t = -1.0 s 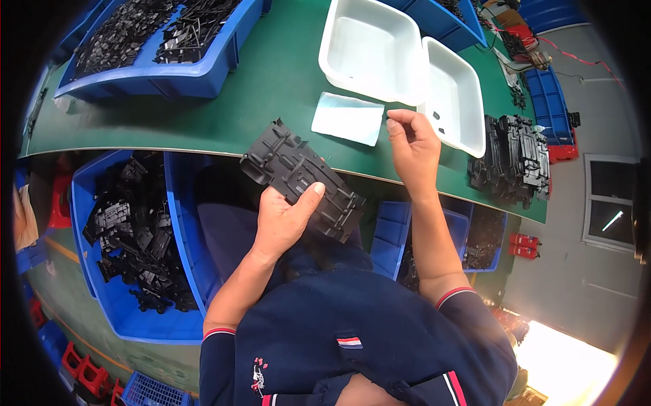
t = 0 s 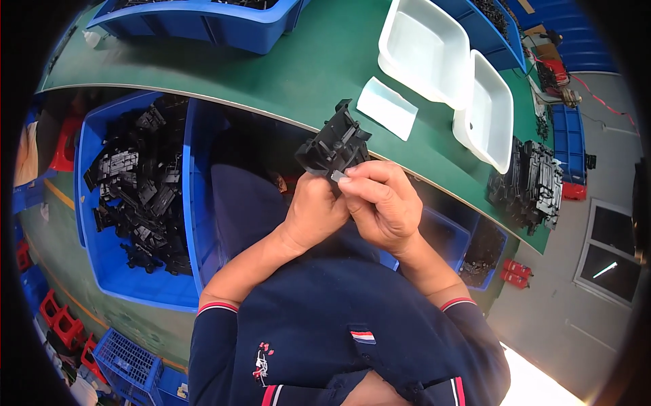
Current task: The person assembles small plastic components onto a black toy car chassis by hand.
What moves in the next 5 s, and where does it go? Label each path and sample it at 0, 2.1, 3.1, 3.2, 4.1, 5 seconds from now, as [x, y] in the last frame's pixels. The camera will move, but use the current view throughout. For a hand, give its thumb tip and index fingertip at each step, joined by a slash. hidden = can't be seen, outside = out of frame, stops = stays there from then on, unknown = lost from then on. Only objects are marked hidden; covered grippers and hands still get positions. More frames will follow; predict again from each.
black toy car chassis: [334, 150] [336, 163] [557, 200] [557, 196] [546, 186] [546, 186]
left hand: [356, 183]/[354, 180] [359, 178]/[362, 158] [338, 152]/[339, 132] [327, 150]/[327, 134] [332, 154]/[331, 138] [172, 244]/[168, 251]
right hand: [343, 188]/[348, 181] [398, 163]/[407, 150] [567, 216]/[563, 214] [569, 210]/[566, 208] [534, 158]/[533, 155] [510, 122]/[510, 120]

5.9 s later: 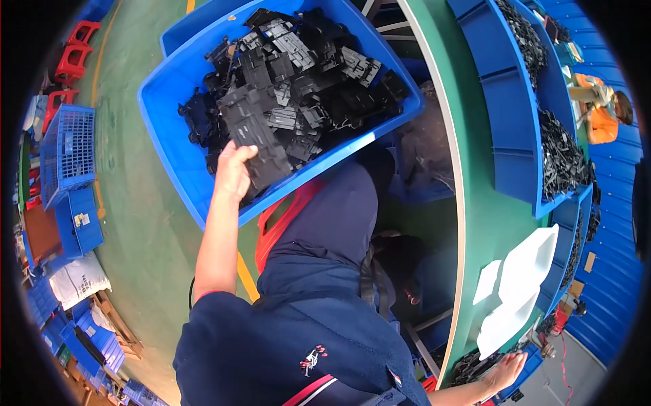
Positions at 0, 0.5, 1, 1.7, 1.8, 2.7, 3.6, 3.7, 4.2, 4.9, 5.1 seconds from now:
black toy car chassis: [254, 137] [456, 275] [442, 293] [471, 273] [472, 275] [472, 277] [475, 252] [474, 253] [479, 261] [483, 278] [480, 281]
small black plastic part: hidden hidden [465, 307] [488, 303] [485, 300] [484, 295] [462, 300] [462, 298] stops
left hand: [254, 148]/[255, 135] [423, 283]/[440, 270] [431, 304]/[441, 292] [470, 283]/[476, 266] [476, 281]/[479, 265] [476, 280]/[479, 269] [473, 264]/[484, 243] [472, 265]/[482, 244] [473, 282]/[485, 259] [474, 300]/[486, 291] [472, 303]/[485, 294]
right hand: [520, 357]/[523, 352] [474, 317]/[475, 310] [468, 309]/[470, 304] [485, 310]/[490, 309] [482, 306]/[488, 305] [480, 303]/[486, 300] [464, 306]/[464, 302] [463, 304]/[464, 301] stops

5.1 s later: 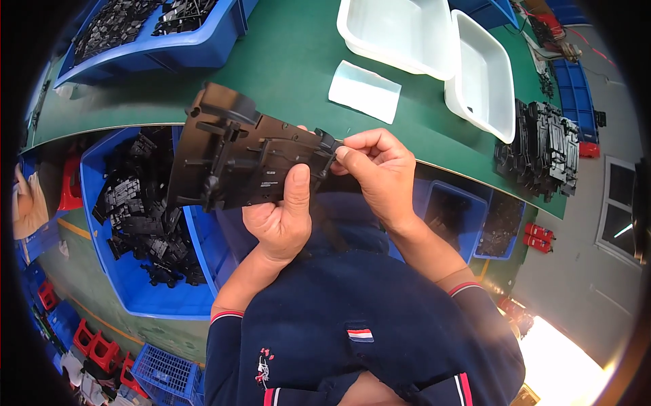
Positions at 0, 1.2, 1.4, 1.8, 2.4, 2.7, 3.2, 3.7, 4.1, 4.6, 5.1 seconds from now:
black toy car chassis: [254, 154] [246, 154] [249, 151] [258, 148] [305, 110] [321, 105] [323, 109] [323, 109] [323, 110] [311, 115] [295, 113]
small black plastic part: hidden hidden hidden hidden [481, 89] [488, 95] [394, 97] [391, 96] [402, 96] [356, 178] [341, 184]
left hand: [302, 166]/[297, 140] [275, 168]/[259, 134] [271, 166]/[251, 132] [278, 163]/[252, 125] [310, 121]/[305, 94] [328, 111]/[324, 85] [330, 111]/[333, 92] [330, 109]/[333, 93] [330, 110]/[333, 96] [322, 113]/[321, 95] [319, 126]/[314, 100]
right hand: [343, 150]/[346, 145] [462, 99]/[467, 96] [461, 99]/[460, 99] [463, 99]/[465, 99] [488, 92]/[489, 85] [491, 98]/[488, 89] [400, 98]/[399, 94] [395, 95]/[399, 93] [406, 99]/[407, 95] [365, 190]/[362, 181] [352, 194]/[346, 190]

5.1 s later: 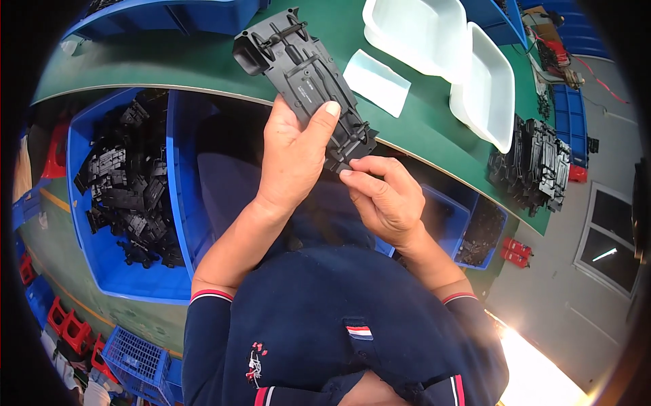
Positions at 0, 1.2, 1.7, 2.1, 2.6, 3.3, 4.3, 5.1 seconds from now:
black toy car chassis: [307, 89] [305, 88] [307, 90] [328, 99] stops
small black plastic part: hidden hidden hidden hidden [383, 44] [431, 41] [413, 106] [403, 89]
left hand: [331, 105]/[327, 80] [338, 112]/[329, 86] [328, 104]/[323, 77] [339, 108]/[342, 86] stops
right hand: [352, 180]/[349, 173] [353, 183]/[344, 173] [368, 163]/[371, 154] [418, 42]/[424, 38] [393, 50]/[395, 48] [437, 44]/[441, 36] [418, 106]/[423, 92] [412, 98]/[410, 86]

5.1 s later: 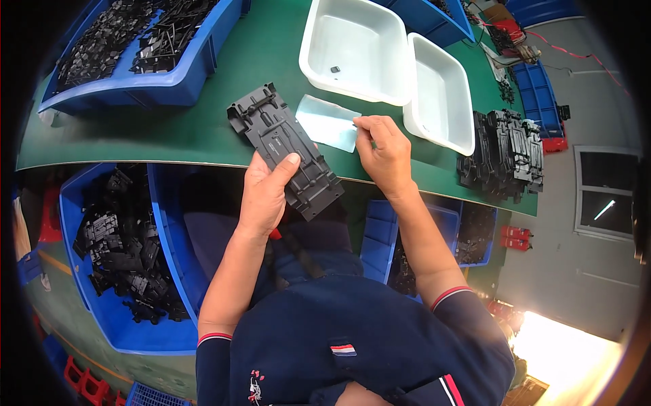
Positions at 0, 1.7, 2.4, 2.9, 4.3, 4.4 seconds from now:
black toy car chassis: [285, 151] [272, 178] [271, 179] [271, 179] [266, 181] [265, 181]
small black plastic part: [355, 123] [299, 156] [299, 159] hidden hidden hidden
left hand: [296, 156]/[295, 135] [296, 207]/[290, 182] [299, 212]/[290, 188] [298, 211]/[291, 190] [292, 209]/[288, 187] [292, 209]/[288, 186]
right hand: [366, 129]/[361, 119] [309, 160]/[304, 149] [307, 169]/[304, 153] unknown

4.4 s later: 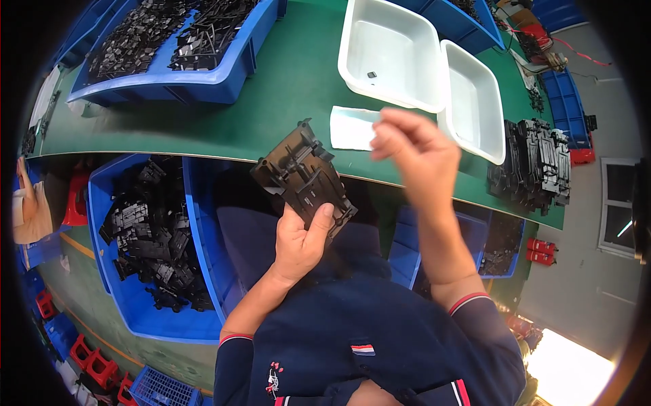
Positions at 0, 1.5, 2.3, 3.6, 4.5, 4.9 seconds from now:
black toy car chassis: [304, 181] [300, 181] [305, 181] [311, 170] [326, 171] [321, 166]
small black plastic part: hidden [407, 133] [401, 138] [391, 125] [343, 195] [319, 201]
left hand: [329, 208]/[326, 186] [320, 208]/[320, 181] [324, 205]/[321, 177] [328, 196]/[326, 164] [346, 203]/[342, 180] [343, 212]/[336, 189]
right hand: [382, 130]/[382, 113] [414, 138]/[412, 124] [405, 138]/[400, 132] [394, 124]/[399, 121] [350, 211]/[356, 213] [328, 214]/[332, 216]

